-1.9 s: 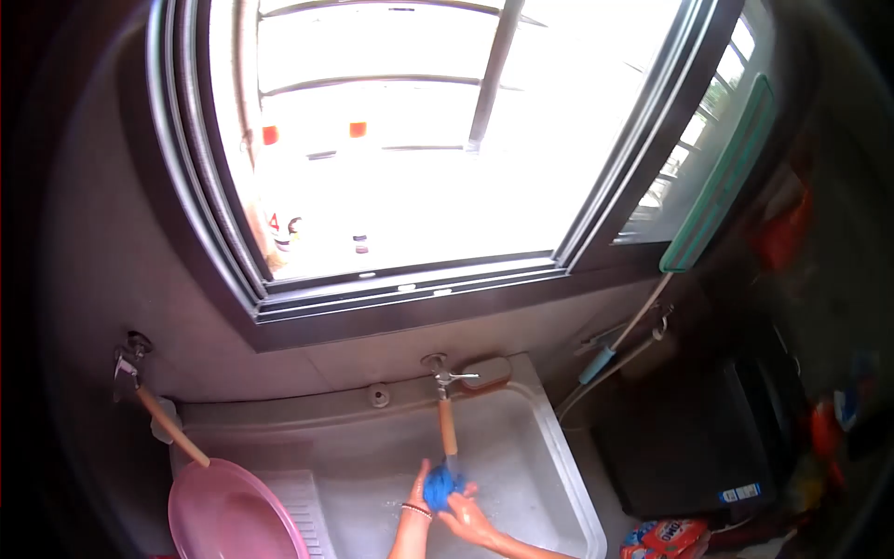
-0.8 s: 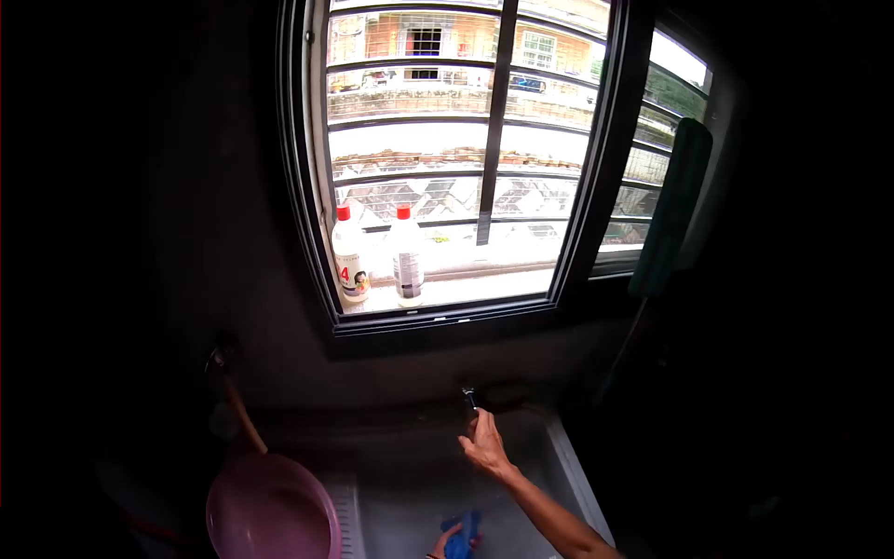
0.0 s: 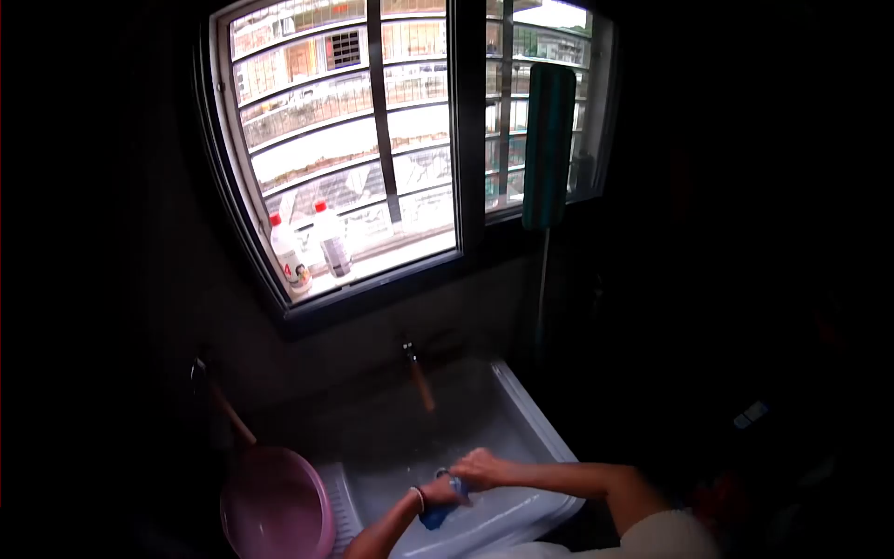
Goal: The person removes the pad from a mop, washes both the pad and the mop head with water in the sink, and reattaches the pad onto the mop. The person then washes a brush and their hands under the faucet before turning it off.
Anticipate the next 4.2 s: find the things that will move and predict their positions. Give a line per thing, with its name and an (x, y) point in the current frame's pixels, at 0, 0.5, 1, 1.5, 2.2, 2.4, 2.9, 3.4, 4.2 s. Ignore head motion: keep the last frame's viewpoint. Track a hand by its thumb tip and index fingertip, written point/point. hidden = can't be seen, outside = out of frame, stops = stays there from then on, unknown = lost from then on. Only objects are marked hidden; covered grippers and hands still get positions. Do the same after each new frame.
blue and white mop pad: (443, 500) (453, 465) (421, 465) (424, 491) (444, 487) (428, 472) (443, 503) (437, 490) (427, 476)
left hand: (468, 500)/(463, 479) (447, 467)/(444, 454) (424, 463)/(436, 474) (434, 508)/(423, 504) (434, 490)/(444, 475) (431, 484)/(425, 471) (435, 497)/(457, 517) (441, 501)/(435, 496) (420, 477)/(413, 461)
right hand: (464, 481)/(453, 473) (461, 480)/(467, 473) (452, 454)/(421, 463) (440, 484)/(442, 480) (444, 498)/(446, 500) (452, 483)/(451, 443) (441, 491)/(438, 488) (448, 489)/(447, 480) (440, 491)/(450, 488)

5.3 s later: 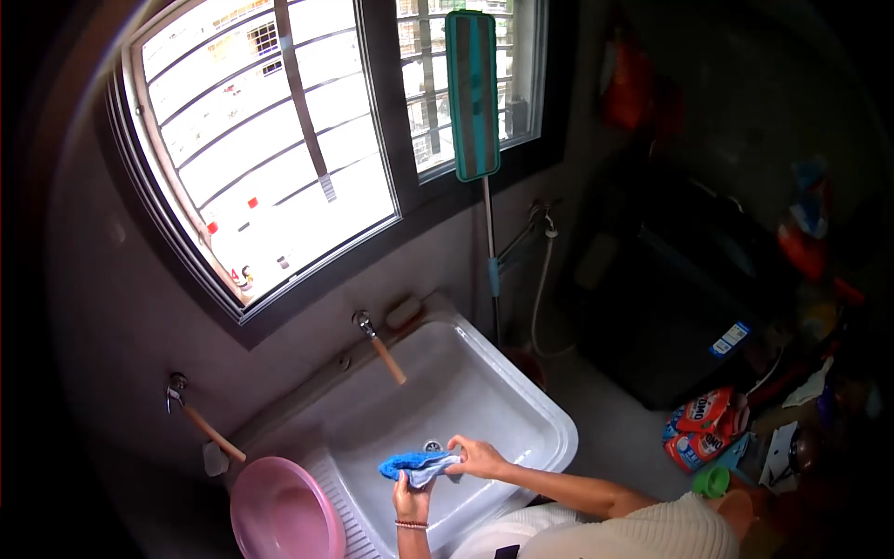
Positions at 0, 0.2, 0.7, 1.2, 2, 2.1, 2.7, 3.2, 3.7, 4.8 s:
blue and white mop pad: (418, 465) (418, 468) (418, 465) (422, 494) (460, 478) (458, 483) (418, 505) (275, 554) (317, 551) (314, 536)
teal flat mop: (474, 98) (474, 98) (474, 98) (474, 98) (485, 92) (486, 92) (531, 107) (402, 94) (301, 391) (393, 399)
left hand: (399, 470)/(410, 458) (399, 470)/(410, 461) (385, 468)/(403, 455) (423, 485)/(413, 483) (455, 463)/(445, 466) (451, 466)/(442, 471) (384, 486)/(396, 496) (236, 532)/(243, 533) (313, 550)/(294, 540) (396, 434)/(395, 428)
right hand: (448, 468)/(452, 448) (445, 463)/(445, 456) (424, 441)/(425, 440) (439, 377)/(443, 370) (495, 165)/(481, 171) (494, 166)/(482, 174) (553, 123)/(530, 131) (486, 117)/(467, 143) (436, 374)/(460, 399) (478, 414)/(498, 428)

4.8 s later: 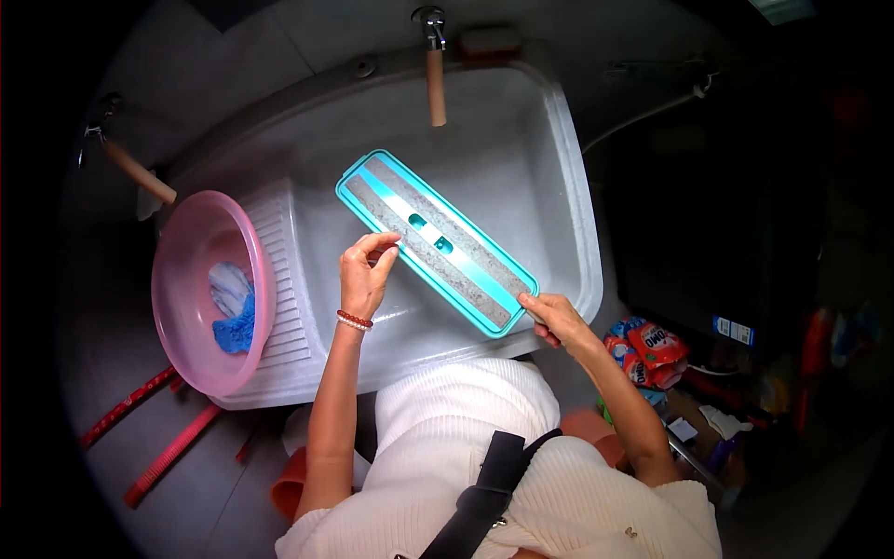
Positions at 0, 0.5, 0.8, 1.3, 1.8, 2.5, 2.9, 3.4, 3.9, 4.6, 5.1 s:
teal flat mop: (434, 239) (446, 237) (449, 239) (438, 245) (440, 238) (434, 240) (429, 243) (428, 244) (423, 234) (421, 214) (430, 212)
chrome faucet handle: (434, 28) (434, 28) (434, 28) (434, 28) (434, 28) (434, 28) (434, 28) (434, 28) (434, 28) (434, 28) (355, 56)
left hand: (395, 249)/(397, 238) (451, 255)/(444, 245) (449, 247)/(443, 249) (376, 240)/(382, 238) (424, 233)/(423, 222) (399, 225)/(399, 227) (367, 228)/(368, 229) (402, 245)/(402, 241) (346, 229)/(359, 228) (321, 109)/(332, 141) (345, 66)/(350, 98)
right hand: (522, 293)/(528, 320) (521, 296)/(523, 308) (519, 300)/(522, 306) (513, 301)/(513, 316) (517, 300)/(520, 308) (513, 303)/(517, 308) (510, 304)/(512, 308) (509, 304)/(511, 311) (509, 303)/(512, 308) (502, 309)/(507, 321) (498, 309)/(501, 323)

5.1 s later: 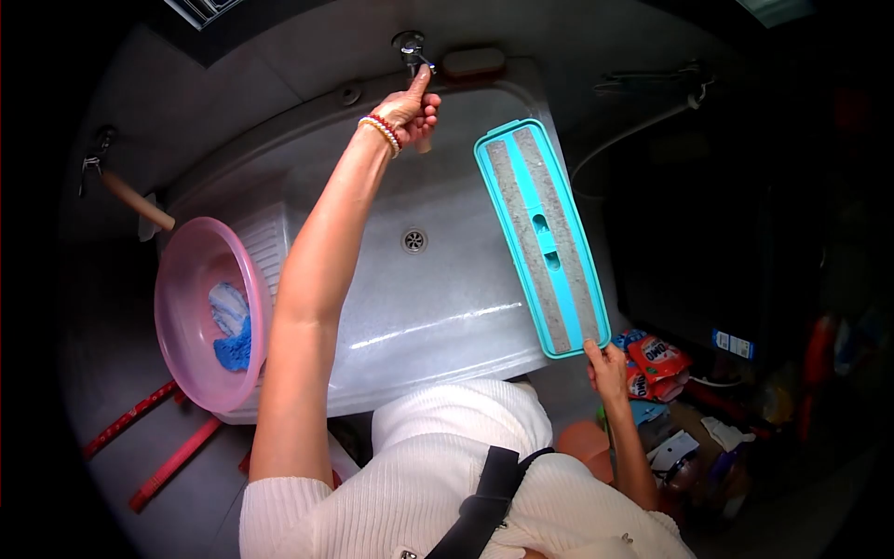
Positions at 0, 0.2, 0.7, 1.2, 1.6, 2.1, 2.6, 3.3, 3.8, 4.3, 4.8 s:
teal flat mop: (545, 240) (545, 240) (544, 242) (540, 243) (540, 240) (540, 242) (544, 235) (543, 228) (546, 222) (540, 228) (530, 232)
chrome faucet handle: (422, 60) (434, 54) (479, 24) stops
left hand: (429, 65)/(431, 103) (442, 56)/(448, 95) (418, 148)/(429, 154) (434, 124)/(438, 124) (458, 170)/(457, 166) (483, 183)/(477, 181) (464, 190)/(466, 195) (498, 180)/(490, 178) (427, 162)/(431, 166) (454, 143)/(453, 150) (441, 169)/(438, 159)
right hand: (587, 342)/(586, 356) (590, 339)/(587, 350) (592, 337)/(588, 349) (592, 333)/(591, 347) (595, 331)/(597, 331) (591, 337)/(609, 339) (592, 332)/(607, 340) (590, 323)/(604, 334) (591, 318)/(603, 328) (588, 322)/(588, 328) (587, 318)/(587, 334)

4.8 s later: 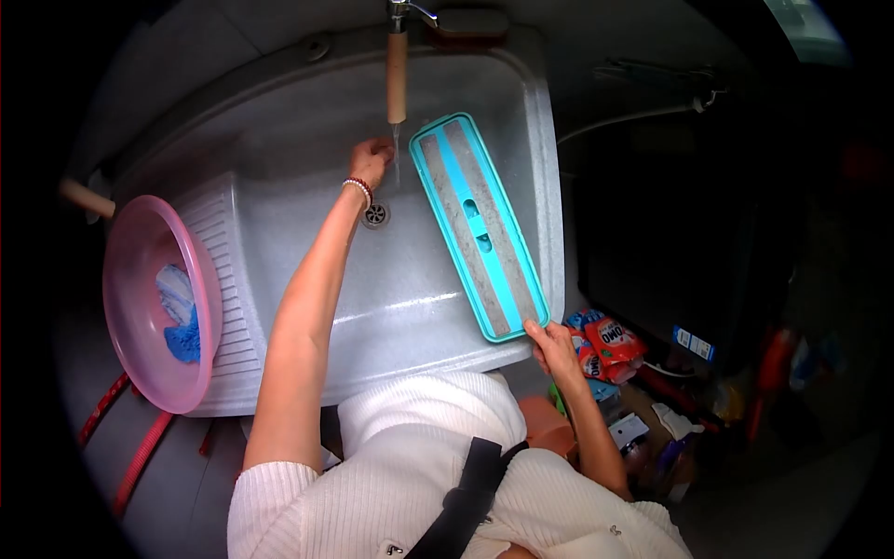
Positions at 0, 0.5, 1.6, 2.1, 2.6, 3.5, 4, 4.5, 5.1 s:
teal flat mop: (478, 226) (490, 225) (503, 214) (494, 222) (485, 217) (477, 232) (481, 229) (478, 222) (486, 209)
left hand: (394, 149)/(392, 138) (386, 156)/(384, 165) (433, 184)/(441, 144) (405, 190)/(442, 147) (416, 145)/(419, 142) (455, 180)/(458, 154) (467, 178)/(459, 151) (520, 307)/(519, 276) (395, 247)/(400, 238)
right hand: (528, 323)/(528, 337) (539, 317)/(532, 347) (533, 324)/(528, 353) (526, 339)/(523, 360) (524, 329)/(516, 349) (520, 335)/(532, 351) (518, 326)/(528, 348) (514, 321)/(520, 341) (522, 323)/(524, 348)

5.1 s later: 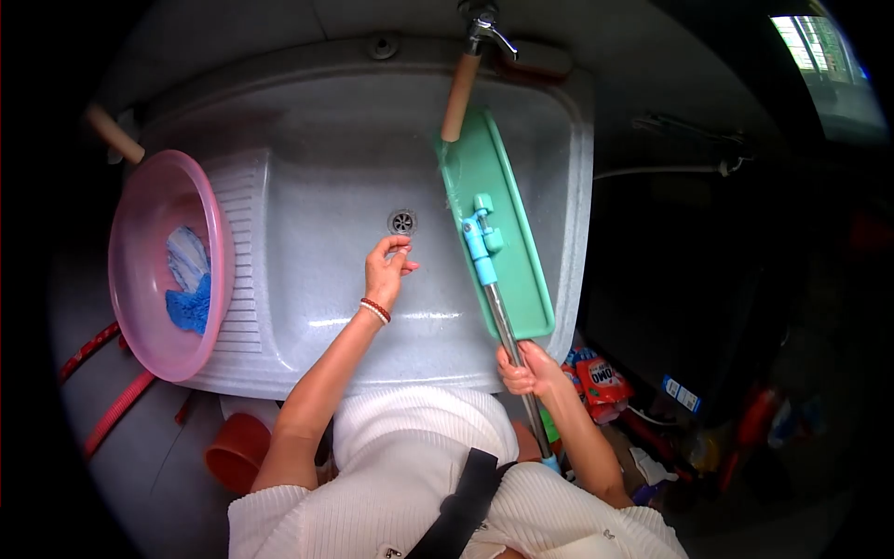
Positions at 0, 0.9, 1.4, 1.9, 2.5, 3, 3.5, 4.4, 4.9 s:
blue and white mop pad: (190, 281) (190, 281) (190, 281) (190, 281) (190, 281) (178, 254) (181, 238) (98, 191) (123, 171)
teal flat mop: (493, 228) (479, 271) (481, 275) (465, 271) (407, 265) (370, 247) (373, 249) (859, 282) (848, 279)
chrome faucet handle: (503, 41) (458, 14) outside stops
left hand: (403, 248)/(408, 240) (469, 13)/outside (476, 9)/outside (473, 6)/outside (161, 190)/(154, 182) (201, 247)/(185, 230) (191, 221)/(193, 224) unknown
right hand: (509, 340)/(506, 363) (539, 344)/(523, 381) (555, 376)/(539, 415) (543, 381)/(527, 414) (504, 362)/(490, 396) (477, 366)/(468, 386) (483, 366)/(479, 368) (751, 399)/(715, 399) (824, 317)/(792, 310)

